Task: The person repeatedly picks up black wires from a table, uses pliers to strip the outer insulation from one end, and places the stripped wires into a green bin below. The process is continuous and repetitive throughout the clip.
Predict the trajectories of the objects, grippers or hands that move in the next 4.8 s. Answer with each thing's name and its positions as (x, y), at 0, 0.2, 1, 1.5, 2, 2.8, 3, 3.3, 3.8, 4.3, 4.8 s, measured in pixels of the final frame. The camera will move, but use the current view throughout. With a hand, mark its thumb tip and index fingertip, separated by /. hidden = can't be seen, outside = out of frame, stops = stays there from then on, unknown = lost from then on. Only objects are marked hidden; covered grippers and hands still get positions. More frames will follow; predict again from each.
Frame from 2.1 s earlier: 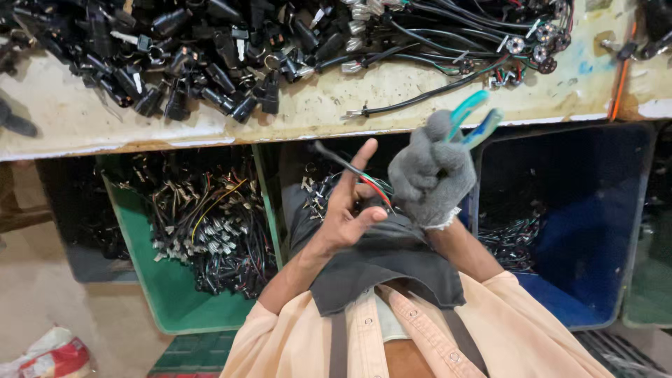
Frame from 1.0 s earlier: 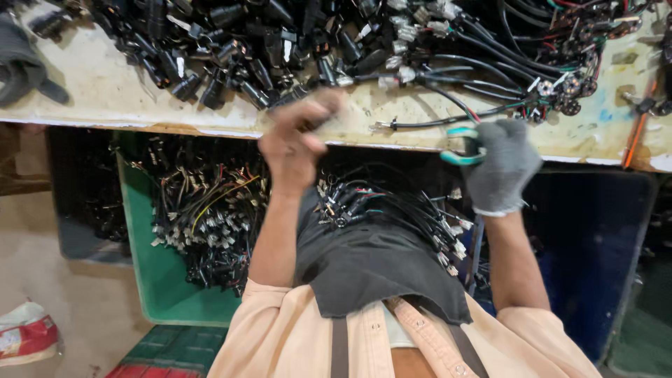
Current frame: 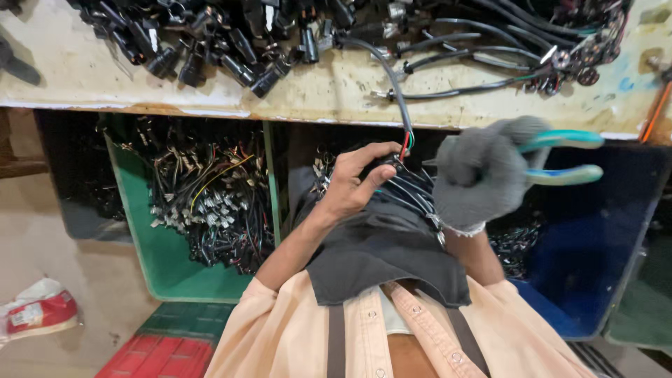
teal-handled pliers: (541, 158) (521, 143) (544, 75) (467, 134) (452, 103) (518, 176) (514, 133) (535, 76) (523, 111) (551, 79) (458, 131)
black wire harness: (393, 82) (373, 96) hidden hidden hidden hidden hidden hidden hidden hidden hidden
black wire harness: (457, 92) (457, 92) (457, 92) (402, 118) (379, 90) (341, 121) (355, 123) (394, 186) hidden hidden hidden
black lock barrel: hidden hidden hidden (365, 105) (363, 149) (373, 174) (374, 183) hidden hidden hidden hidden
black wire harness: hidden hidden hidden hidden hidden hidden hidden hidden (458, 43) (457, 41) (426, 69)
black lock barrel: hidden hidden hidden hidden hidden hidden hidden hidden outside (390, 157) (399, 139)
left hand: (395, 170)/(398, 150) (396, 179)/(399, 154) (364, 104)/(374, 79) (374, 119)/(366, 92) (371, 153)/(372, 146) (391, 176)/(397, 159) (394, 189)/(399, 145) (361, 175)/(375, 151) outside (394, 158)/(409, 148) (414, 143)/(417, 127)
right hand: (475, 141)/(460, 160) (469, 140)/(456, 160) (526, 77)/(535, 58) (472, 135)/(468, 113) (455, 110)/(462, 90) (476, 160)/(465, 176) (464, 150)/(462, 152) (525, 91)/(540, 76) (505, 106)/(516, 93) (495, 97)/(499, 93) (434, 131)/(441, 128)

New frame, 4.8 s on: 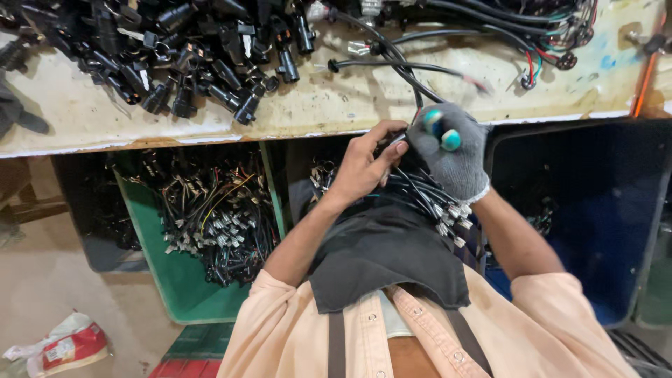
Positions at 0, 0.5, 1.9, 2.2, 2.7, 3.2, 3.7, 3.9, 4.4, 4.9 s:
teal-handled pliers: (442, 130) (506, 85) (455, 90) (458, 103) (440, 72) (463, 96) (422, 169) (481, 165) (489, 113) (481, 97)
black wire harness: (404, 65) (404, 65) (404, 65) (404, 65) (380, 43) (377, 67) (336, 113) (343, 111) (411, 188) hidden
black lock barrel: hidden hidden hidden (243, 1) (362, 169) (366, 150) (369, 169) (376, 171) hidden hidden
black wire harness: hidden hidden (382, 82) (382, 82) (382, 82) (382, 82) (382, 82) (382, 82) (382, 82) (410, 102)
left hand: (403, 146)/(405, 130) (408, 160)/(408, 141) unknown
right hand: (419, 133)/(425, 129) (460, 101)/(469, 98) (470, 90)/(467, 70) (468, 99)/(467, 78) (455, 80)/(460, 63) (439, 109)/(443, 111) (398, 169)/(395, 156) (439, 155)/(436, 156) (457, 109)/(455, 95) (471, 102)/(480, 81)

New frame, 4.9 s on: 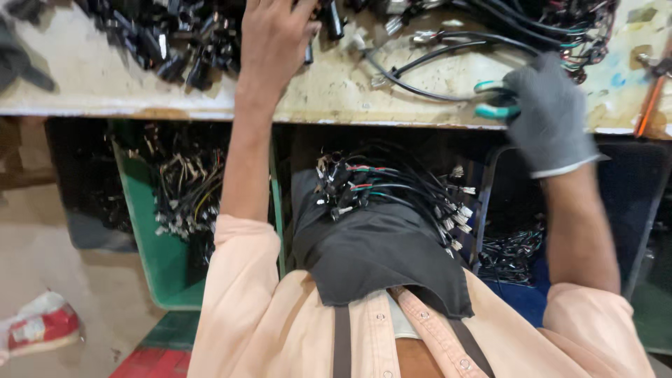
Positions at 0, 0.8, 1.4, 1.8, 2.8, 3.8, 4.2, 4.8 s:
teal-handled pliers: (496, 101) (438, 160) (491, 104) (538, 100) (460, 149) (515, 124) (570, 65) (531, 128)
black wire harness: (430, 94) (341, 103) (353, 140) (403, 186) hidden hidden hidden hidden
black lock barrel: hidden (381, 167) (387, 187) (354, 186) hidden hidden hidden hidden
black wire harness: hidden hidden hidden hidden (380, 91) (382, 115) (422, 203) hidden
black lock barrel: hidden hidden hidden hidden (391, 170) (391, 193) hidden hidden
right hand: (485, 105)/(497, 84) (404, 173)/(410, 160) (459, 137)/(458, 148) (532, 100)/(557, 94) (417, 160)/(421, 154) (441, 135)/(447, 129) (597, 77)/(598, 52) (531, 114)/(545, 108)

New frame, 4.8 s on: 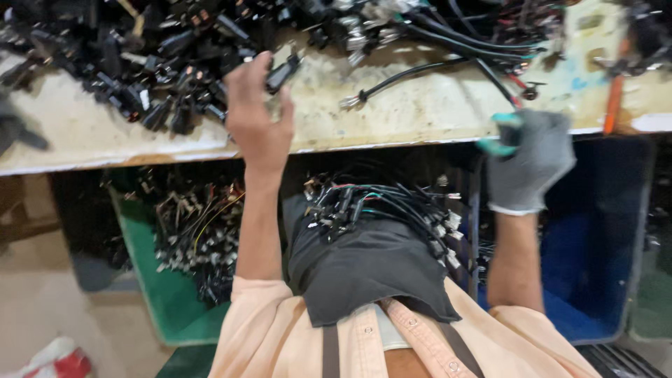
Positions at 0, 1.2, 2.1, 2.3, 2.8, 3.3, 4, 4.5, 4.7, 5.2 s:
teal-handled pliers: (502, 136) (478, 115) (482, 169) (480, 168) (390, 50) (426, 12) (393, 121) (405, 110) (401, 123) (396, 135)
black wire harness: (488, 76) (469, 51) (399, 101) (398, 106) (405, 131) (443, 174) hidden hidden hidden hidden
black lock barrel: (279, 76) (369, 172) (372, 167) (373, 179) (400, 197) hidden hidden hidden hidden hidden
black lock barrel: hidden hidden hidden hidden hidden hidden hidden (257, 8) (260, 113) (302, 158)
left hand: (284, 89)/(269, 60) (374, 171)/(382, 165) (383, 171)/(386, 160) (380, 182)/(383, 166) (398, 206)/(407, 174) (409, 224)/(413, 206) (330, 151)/(326, 145) (283, 12)/outside (292, 101)/(272, 90) (319, 157)/(313, 148)
right hand: (501, 123)/(511, 117) (453, 125)/(461, 117) (423, 164)/(430, 164) (417, 162)/(423, 175) (384, 51)/(392, 35) (404, 33)/outside (427, 89)/(421, 80) (415, 104)/(407, 80) (408, 115)/(409, 95) (400, 120)/(403, 96)

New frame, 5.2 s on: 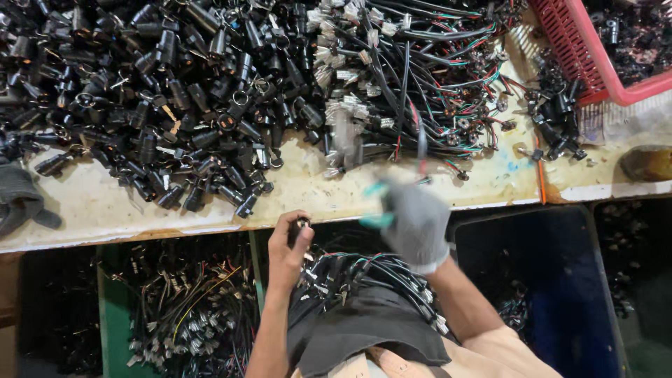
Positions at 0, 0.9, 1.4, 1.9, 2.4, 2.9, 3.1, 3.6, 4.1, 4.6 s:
teal-handled pliers: (379, 206) (426, 191) (402, 193) (394, 189) (371, 281) (470, 237) (449, 213) (390, 172) (400, 205) (379, 262)
black wire harness: (360, 181) (371, 172) (354, 166) (346, 167) (326, 202) (325, 216) (324, 220) hidden hidden hidden
black lock barrel: (298, 230) (311, 216) (319, 229) (350, 239) (349, 254) (357, 263) (352, 269) hidden hidden hidden
black wire harness: hidden hidden hidden hidden hidden hidden hidden (393, 132) (395, 145) (390, 180)
black lock barrel: hidden hidden hidden hidden hidden hidden hidden hidden (310, 146) (352, 245)
left hand: (313, 229)/(308, 221) (315, 208)/(320, 211) (322, 230)/(326, 218) (357, 244)/(358, 228) (362, 248)/(370, 245) (365, 259)/(372, 247) (364, 265)/(366, 243) (342, 231)/(349, 211) (309, 149)/(314, 135) (357, 244)/(363, 235)
right hand: (382, 194)/(383, 176) (435, 196)/(434, 184) (404, 198)/(413, 180) (407, 199)/(405, 179) (376, 270)/(362, 254) (406, 229)/(404, 231) (386, 220)/(385, 224) (378, 172)/(391, 166) (398, 205)/(398, 191) (375, 251)/(371, 235)

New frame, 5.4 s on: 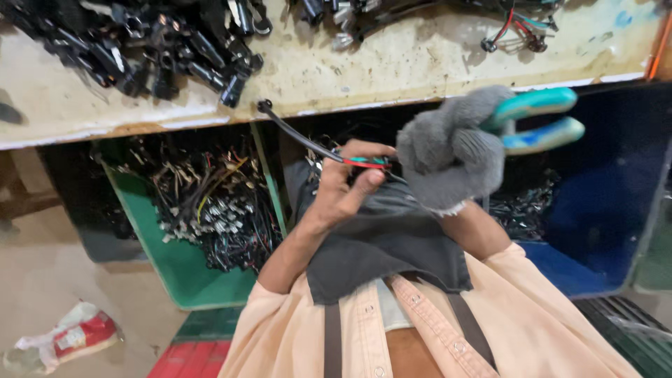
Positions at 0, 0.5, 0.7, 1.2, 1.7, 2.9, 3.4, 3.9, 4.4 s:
teal-handled pliers: (525, 122) (490, 80) (470, 53) (455, 59) (615, 18) (541, 16) (429, 86) (415, 88) (401, 178)
black wire harness: (313, 145) (408, 132) (402, 199) (402, 199) hidden hidden hidden hidden hidden
black lock barrel: (368, 171) (344, 198) (335, 208) (335, 208) hidden hidden hidden hidden hidden
black wire harness: hidden hidden hidden outside outside (438, 101) hidden hidden hidden
black lock barrel: hidden hidden hidden (334, 64) (372, 143) hidden hidden hidden hidden
black wire harness: hidden hidden hidden hidden hidden hidden (423, 3) (392, 27) (353, 87)
black lock barrel: hidden hidden hidden hidden hidden hidden hidden outside (364, 152)
left hand: (385, 176)/(388, 156) (374, 187)/(385, 139) (346, 150)/(357, 117) (317, 74)/(326, 37) (381, 145)/(391, 132) (388, 196)/(403, 172) (347, 140)/(348, 125) outside (388, 156)/(390, 131)
right hand: (455, 137)/(452, 137) (457, 75)/(460, 57) (479, 51)/(493, 38) (470, 64)/(480, 50) (522, 20)/outside (506, 22)/(501, 11) (415, 73)/(427, 67) (433, 93)/(440, 80) (394, 167)/(392, 141)

